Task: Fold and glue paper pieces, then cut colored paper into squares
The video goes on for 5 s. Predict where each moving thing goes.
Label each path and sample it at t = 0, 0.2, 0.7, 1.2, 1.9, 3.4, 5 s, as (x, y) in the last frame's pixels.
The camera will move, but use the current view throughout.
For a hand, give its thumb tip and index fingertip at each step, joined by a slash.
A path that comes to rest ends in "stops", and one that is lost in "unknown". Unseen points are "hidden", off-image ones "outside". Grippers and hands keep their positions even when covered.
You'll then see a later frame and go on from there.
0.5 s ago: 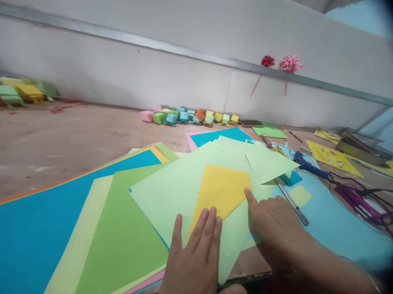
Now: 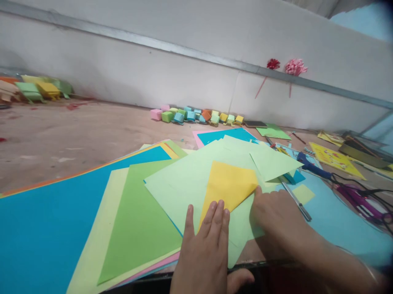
folded yellow paper sheet: (228, 186) (226, 186) (227, 186) (230, 228) (219, 207) (218, 203) (193, 160)
silver craft knife: (297, 202) (297, 202) (297, 202) (297, 202) (297, 202) (297, 202) (298, 179)
left hand: (247, 264)/(229, 212) (247, 266)/(229, 212) (251, 271)/(232, 212) (200, 252)/(217, 229) (207, 222)/(204, 210) (218, 244)/(230, 222) (211, 172)/(219, 182)

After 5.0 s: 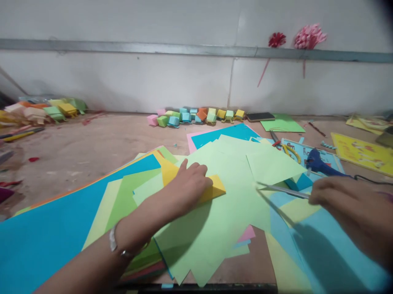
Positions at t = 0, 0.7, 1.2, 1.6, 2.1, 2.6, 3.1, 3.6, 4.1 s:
folded yellow paper sheet: (173, 173) (171, 169) (177, 170) (176, 170) (176, 171) (175, 172) (170, 163) (173, 165) (173, 166)
silver craft knife: (294, 193) (237, 180) (232, 180) (232, 181) (234, 184) (224, 187) (222, 189) (218, 192) (204, 195)
left hand: (192, 185)/(202, 194) (201, 180)/(208, 178) (211, 181)/(220, 181) (212, 182)/(220, 181) (211, 183)/(220, 182) (211, 183)/(220, 183) (194, 192)/(196, 189) (193, 197)/(194, 194) (182, 199)/(192, 193)
right hand: (327, 195)/(311, 201) (250, 178)/(241, 180) (246, 179)/(233, 178) (250, 182)/(233, 182) (250, 188)/(235, 185) (241, 192)/(224, 189) (239, 193)/(225, 190) (232, 200)/(235, 200) (218, 204)/(216, 199)

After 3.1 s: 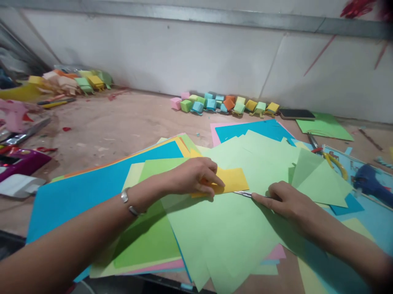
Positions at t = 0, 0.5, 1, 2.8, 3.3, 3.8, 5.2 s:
folded yellow paper sheet: (195, 155) (197, 157) (197, 158) (194, 158) (194, 159) (204, 181) (209, 162)
silver craft knife: (252, 195) (247, 198) (235, 198) (205, 208) (265, 169) (254, 160) (272, 177)
yellow paper strip: hidden hidden hidden (224, 181) (226, 182) (226, 183) (271, 163)
left hand: (219, 192)/(220, 189) (216, 196)/(217, 193) (204, 196)/(215, 192) (196, 194)/(213, 188) (208, 206)/(210, 189) (211, 184)/(219, 170) (196, 166)/(204, 150)
right hand: (269, 203)/(250, 195) (261, 209)/(259, 207) (245, 212)/(240, 203) (215, 215)/(208, 209) (274, 176)/(267, 160) (243, 176)/(230, 167) unknown

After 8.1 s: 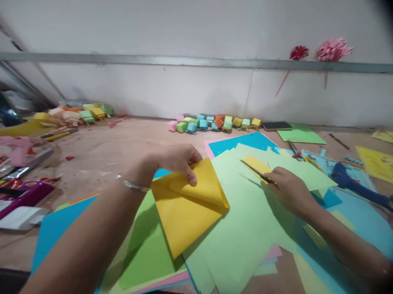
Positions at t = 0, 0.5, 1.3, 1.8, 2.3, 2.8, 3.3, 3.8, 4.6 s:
folded yellow paper sheet: (189, 204) (205, 197) (209, 182) (209, 183) (209, 184) (209, 184) (208, 185) (207, 184) (204, 178)
silver craft knife: (264, 177) (256, 195) (248, 202) (250, 209) (248, 211) (241, 216) (229, 221) (215, 226) (310, 233)
left hand: (196, 186)/(196, 178) (207, 183)/(204, 176) (230, 211)/(229, 201) (226, 208)/(235, 196) (226, 208)/(235, 196) (227, 206)/(235, 195) (227, 206)/(235, 195) (224, 207)/(234, 195) (224, 200)/(232, 187)
right hand: (270, 181)/(263, 180) (272, 188)/(259, 187) (268, 197)/(248, 195) (266, 209)/(251, 209) (270, 212)/(246, 211) (266, 228)/(238, 215) (237, 228)/(227, 223) (207, 231)/(205, 229) (328, 216)/(307, 205)

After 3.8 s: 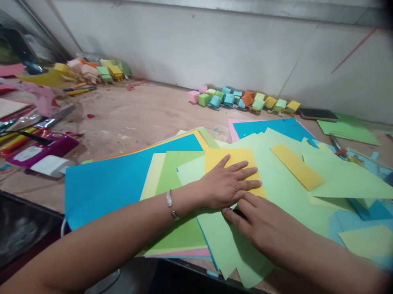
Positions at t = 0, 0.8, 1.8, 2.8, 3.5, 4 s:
folded yellow paper sheet: (233, 167) (232, 160) (232, 183) stops
silver craft knife: (236, 212) (349, 244) hidden (302, 197) (264, 190) (270, 197)
folded light green paper: (345, 178) (345, 178) (266, 185) (238, 148) (242, 172) (228, 187)
left hand: (249, 195)/(260, 184) (249, 188)/(258, 175) (253, 157)/(247, 150) (233, 153)/(220, 146) (234, 169)/(234, 170) (240, 192)/(237, 185)
right hand: (230, 215)/(226, 212) (382, 233)/(354, 214) (337, 220)/(310, 215) (322, 206)/(305, 201) (283, 192)/(262, 187) (277, 194)/(293, 208)

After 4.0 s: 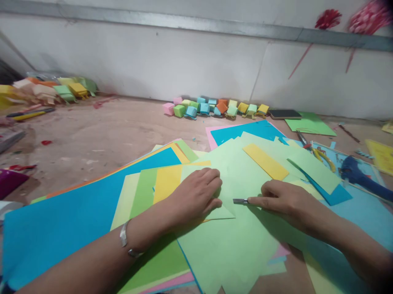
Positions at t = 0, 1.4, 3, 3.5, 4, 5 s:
silver craft knife: (247, 202) (229, 209) hidden (311, 197) stops
folded light green paper: (212, 196) (208, 191) (208, 190) (201, 195) (209, 186) (225, 182)
pale yellow-green paper strip: (307, 189) (307, 189) (307, 189) (249, 217) (292, 183) (360, 220)
left hand: (221, 201)/(217, 195) (222, 192)/(224, 173) (213, 182)/(218, 162) (206, 182)/(210, 158) (200, 168)/(202, 158) (215, 166)/(202, 173)
right hand: (253, 197)/(270, 207) (236, 213)/(238, 215) unknown

